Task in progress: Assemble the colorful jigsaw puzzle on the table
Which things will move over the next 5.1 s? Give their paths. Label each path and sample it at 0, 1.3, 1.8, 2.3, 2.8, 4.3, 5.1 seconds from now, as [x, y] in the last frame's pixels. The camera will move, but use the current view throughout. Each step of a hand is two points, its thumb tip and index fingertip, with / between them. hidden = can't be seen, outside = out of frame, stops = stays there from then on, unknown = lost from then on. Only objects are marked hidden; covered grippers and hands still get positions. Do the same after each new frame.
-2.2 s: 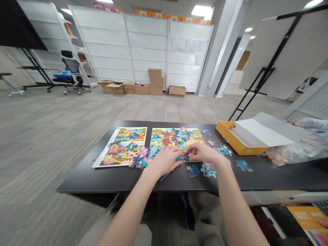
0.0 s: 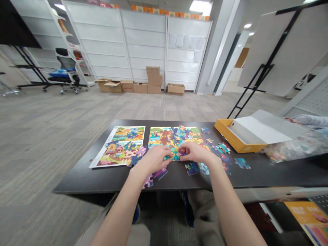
left hand: [171, 159]/[173, 161] [169, 160]/[171, 160] [170, 161]/[172, 160] [132, 149]/[135, 148] [131, 166]/[134, 155] [145, 191]/[148, 177] [138, 188]/[146, 176]
right hand: [181, 160]/[178, 153] [181, 160]/[178, 154] [183, 160]/[180, 154] [187, 143]/[187, 144] [192, 140]/[193, 141] [191, 140]/[192, 142] [208, 144]/[207, 144]

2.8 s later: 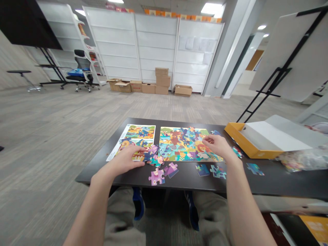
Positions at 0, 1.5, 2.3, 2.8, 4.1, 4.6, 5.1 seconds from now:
pink jigsaw piece with round spots: [157, 177] [157, 177] [155, 176] [140, 157] hidden [144, 153] [144, 153]
blue leaf-pattern jigsaw piece: [218, 172] [218, 172] [218, 172] [220, 170] [202, 154] [176, 154] [175, 156]
left hand: [144, 162]/[146, 152] [158, 187]/[160, 175] [151, 184]/[158, 174] [144, 162]/[141, 154] [164, 151]/[162, 149] [175, 164]/[178, 150] [172, 159]/[174, 154]
right hand: [203, 141]/[203, 143] [202, 141]/[202, 143] [220, 147]/[219, 147] [224, 170]/[222, 164] [206, 155]/[204, 155] [181, 151]/[177, 151] [186, 159]/[183, 154]

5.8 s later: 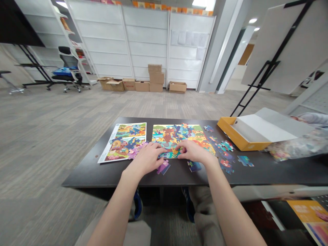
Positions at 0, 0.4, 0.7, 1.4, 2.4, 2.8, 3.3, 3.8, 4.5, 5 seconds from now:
blue leaf-pattern jigsaw piece: [167, 154] [167, 154] [160, 150] [158, 149] [148, 140] stops
left hand: [163, 157]/[169, 152] [163, 157]/[167, 152] [156, 155]/[161, 144] [153, 149]/[156, 146] [152, 162]/[150, 160] [154, 148]/[158, 147] [155, 144]/[156, 144] [166, 161]/[168, 156] [167, 157]/[169, 156] [168, 156]/[169, 156]
right hand: [179, 158]/[175, 152] [179, 157]/[176, 152] [176, 157]/[174, 151] [167, 160]/[164, 155] [167, 158]/[166, 155] [167, 158]/[165, 155] [167, 158]/[165, 155] [174, 156]/[171, 152] [179, 158]/[175, 153] [198, 143]/[195, 141]

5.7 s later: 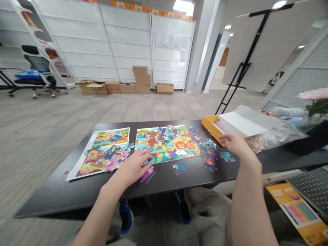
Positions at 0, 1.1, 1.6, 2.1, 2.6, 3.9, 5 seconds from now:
purple jigsaw edge piece: [148, 176] [148, 176] [148, 176] [148, 176] [148, 176] [167, 175] [166, 176]
dark blue and green jigsaw piece: [179, 167] [179, 167] [179, 167] [179, 167] [179, 167] [179, 169] [186, 173]
turquoise and red jigsaw piece: [210, 143] [210, 144] [216, 141] [218, 146] [211, 150] stops
left hand: [152, 162]/[153, 162] [153, 162]/[153, 161] [152, 162]/[153, 162] [152, 162]/[153, 161] [145, 159]/[145, 157] [166, 185]/[164, 180] [129, 179]/[125, 178]
right hand: [224, 142]/[218, 140] [211, 146]/[211, 141] [220, 139]/[220, 139] [221, 144]/[222, 144] [208, 140]/[209, 138] [180, 165]/[185, 158] [180, 141]/[183, 143]

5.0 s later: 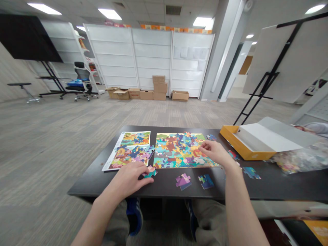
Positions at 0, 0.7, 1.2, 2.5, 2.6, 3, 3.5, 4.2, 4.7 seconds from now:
blue leaf-pattern jigsaw piece: [150, 149] [150, 149] [150, 149] [151, 150] [151, 151] [150, 152] [150, 164] stops
teal and pink jigsaw piece: [150, 172] [144, 178] [134, 175] [139, 185] stops
left hand: [151, 179]/[148, 177] [143, 184]/[142, 182] [131, 179]/[131, 177] [151, 153]/[155, 149] [151, 155]/[155, 150] [152, 155]/[153, 149] [151, 171]/[153, 163] [153, 168]/[153, 160] [152, 166]/[151, 159]
right hand: [199, 148]/[202, 151] [195, 147]/[196, 150] [195, 146]/[197, 149] [188, 147]/[190, 150] [187, 148]/[188, 151] [169, 151]/[170, 153] [158, 154]/[161, 150] [156, 155]/[159, 149] [158, 152]/[160, 149]

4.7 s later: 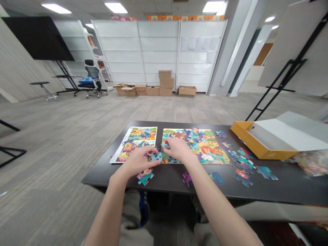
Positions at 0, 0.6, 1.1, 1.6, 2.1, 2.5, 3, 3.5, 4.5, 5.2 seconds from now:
blue leaf-pattern jigsaw piece: [156, 156] [159, 159] [162, 158] [163, 158] [163, 158] [164, 158] [164, 158] [165, 159] stops
small multicolored jigsaw piece: [165, 146] [190, 133] [210, 140] [195, 147] [193, 152] [194, 152] [209, 146] [217, 155] stops
left hand: [159, 161]/[158, 154] [163, 164]/[161, 157] [165, 163]/[166, 157] [167, 161]/[168, 156] [167, 162]/[168, 158] [168, 162]/[168, 157] stops
right hand: [165, 147]/[166, 144] [194, 131]/[192, 133] [213, 141]/[213, 143] [196, 146]/[196, 147] [193, 157]/[194, 153] [194, 156]/[195, 153] [211, 148]/[208, 150] [219, 157]/[217, 155] stops

